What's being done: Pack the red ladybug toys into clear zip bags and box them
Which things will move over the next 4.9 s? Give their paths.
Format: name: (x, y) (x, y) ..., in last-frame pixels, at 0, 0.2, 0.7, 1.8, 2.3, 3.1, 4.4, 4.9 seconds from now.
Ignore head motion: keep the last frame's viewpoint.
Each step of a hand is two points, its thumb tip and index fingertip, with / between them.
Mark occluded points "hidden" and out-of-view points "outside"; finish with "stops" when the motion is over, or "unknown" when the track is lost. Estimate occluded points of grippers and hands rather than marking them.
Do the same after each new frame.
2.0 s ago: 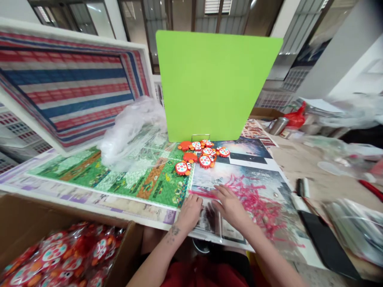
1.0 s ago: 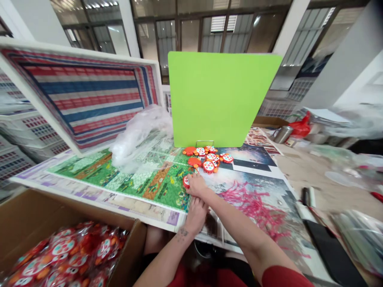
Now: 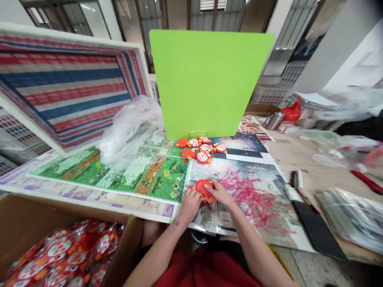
red ladybug toy: (205, 190) (205, 198) (204, 196) (203, 216) (205, 213) (199, 212) (199, 212) (202, 214)
pink peel-off strip: hidden hidden hidden (192, 189) (214, 186) (244, 188) hidden hidden
left hand: (202, 198)/(202, 199) (202, 197)/(203, 197) (201, 200)/(202, 200) (196, 195)/(200, 192) (195, 196)/(199, 194) (189, 196)/(187, 199) (188, 198)/(187, 198) (189, 201)/(191, 201)
right hand: (204, 185)/(203, 182) (204, 186)/(201, 185) (216, 194)/(210, 186) (199, 192)/(193, 182) (226, 183)/(224, 178) (244, 189)/(240, 183) (208, 198)/(206, 197) (215, 201)/(211, 196)

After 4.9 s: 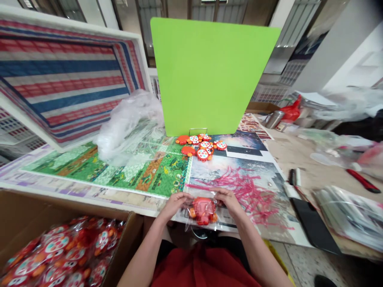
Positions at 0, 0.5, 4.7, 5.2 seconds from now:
red ladybug toy: (203, 210) (203, 211) outside hidden
clear plastic bag: (202, 211) (203, 213) outside hidden
left hand: (190, 197)/(192, 198) (192, 198)/(185, 203) outside unknown

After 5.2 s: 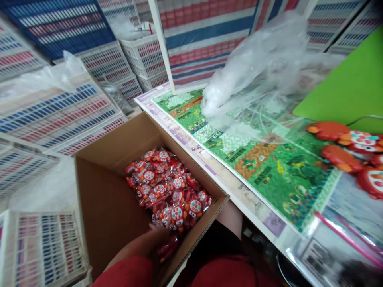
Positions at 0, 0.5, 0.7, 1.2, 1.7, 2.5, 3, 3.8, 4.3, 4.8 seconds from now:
red ladybug toy: (373, 182) (373, 182) (373, 182) (373, 182) (341, 173) outside (332, 235) (319, 251) (330, 266) (333, 265)
clear plastic bag: (335, 255) (335, 255) (326, 253) (321, 248) (306, 239) (318, 246) (327, 256) (329, 252) (338, 272) (339, 269)
pink peel-off strip: (347, 238) (347, 238) (345, 232) (332, 223) hidden hidden hidden (349, 227) (348, 225) (347, 224)

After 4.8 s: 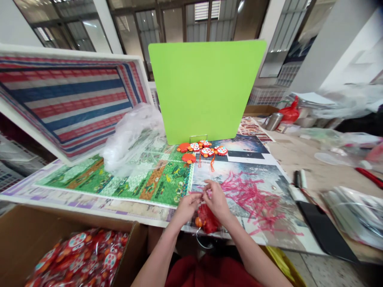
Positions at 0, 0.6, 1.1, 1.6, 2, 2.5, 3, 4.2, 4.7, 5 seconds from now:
red ladybug toy: (207, 218) (203, 215) (204, 214) (206, 213) (206, 207) (185, 208) hidden hidden hidden hidden
red ladybug toy: (221, 151) (221, 151) (221, 151) (221, 151) (221, 151) (221, 151) (221, 151) (221, 151) (218, 152) (229, 147)
red ladybug toy: (189, 159) (189, 159) (189, 159) (189, 159) (189, 159) (189, 159) (189, 159) (188, 165) (182, 190) (182, 184)
red ladybug toy: (184, 147) (184, 147) (184, 147) (184, 147) (184, 147) (184, 147) (184, 147) (178, 149) (179, 156) (179, 156)
red ladybug toy: (194, 147) (194, 147) (194, 147) (194, 147) (194, 147) (194, 147) (194, 147) (192, 151) (189, 169) (189, 169)
red ladybug toy: (206, 151) (206, 151) (206, 151) (206, 151) (206, 151) (206, 151) (206, 151) (205, 161) (210, 167) (210, 167)
red ladybug toy: (205, 144) (205, 144) (205, 144) (205, 144) (205, 144) (205, 144) (205, 144) (199, 148) (201, 157) (201, 157)
clear plastic bag: (206, 218) (203, 215) (204, 213) (206, 215) (207, 209) (187, 208) hidden hidden hidden hidden
pink peel-off strip: (199, 192) (258, 204) hidden hidden hidden hidden hidden hidden hidden hidden
left hand: (201, 201)/(204, 198) (195, 201)/(193, 199) (196, 199)/(193, 200) (192, 198)/(191, 202) (198, 197)/(188, 201) (176, 197)/(171, 197) (93, 221)/(89, 213) (196, 154)/(193, 148) (190, 175)/(189, 166) (205, 203)/(206, 192)
right hand: (206, 191)/(203, 181) (268, 207)/(260, 200) (216, 197)/(215, 196) (221, 200)/(218, 202) (221, 194)/(218, 191) (232, 203)/(231, 197) unknown

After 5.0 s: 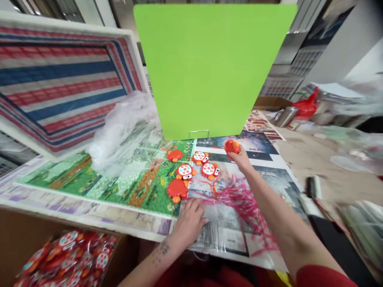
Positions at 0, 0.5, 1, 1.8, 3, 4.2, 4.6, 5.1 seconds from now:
red ladybug toy: (233, 147) (233, 206) (220, 195) (205, 220) (205, 240) (203, 229) (204, 231) (204, 232)
clear plastic bag: (203, 225) (205, 222) (207, 232) (206, 237) (204, 236) (202, 225) stops
pink peel-off strip: hidden hidden hidden hidden (197, 203) (248, 182) (225, 188) (241, 180)
left hand: (202, 212)/(205, 199) (202, 208)/(200, 204) (207, 219)/(211, 212) (204, 214)/(204, 214) (199, 212)/(201, 210) (192, 211)/(191, 205) (193, 213)/(192, 209) (193, 213)/(192, 210)
right hand: (228, 154)/(229, 147) (230, 213)/(231, 200) (220, 199)/(222, 188) (204, 200)/(202, 205) (201, 209)/(195, 203) (260, 184)/(252, 179) (228, 192)/(224, 187) (245, 182)/(241, 184)

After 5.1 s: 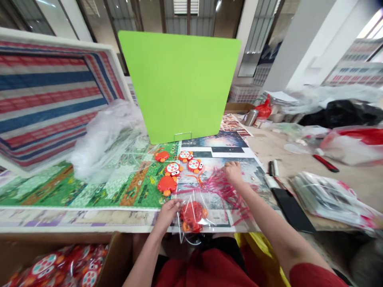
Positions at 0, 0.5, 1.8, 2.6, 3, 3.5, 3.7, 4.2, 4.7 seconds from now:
red ladybug toy: (167, 185) (167, 185) (164, 185) (194, 180) (209, 188) (193, 191) (194, 206) (194, 219) (192, 215)
clear plastic bag: hidden hidden (189, 212) (197, 212) (196, 212) (198, 216) (198, 219) (192, 219) (192, 214)
left hand: (183, 202)/(182, 202) (183, 200)/(181, 202) (41, 251)/(39, 234) (191, 204)/(189, 199) (191, 201)/(190, 196) (193, 203)/(193, 204) (191, 201)/(192, 200) (190, 200)/(191, 200) (183, 198)/(182, 201)
right hand: (224, 172)/(222, 175) (211, 182)/(208, 182) (162, 195)/(161, 179) (192, 179)/(195, 172) (210, 185)/(211, 181) (191, 187)/(191, 184) (190, 189)/(190, 196) (198, 192)/(195, 188) (198, 191)/(196, 183)

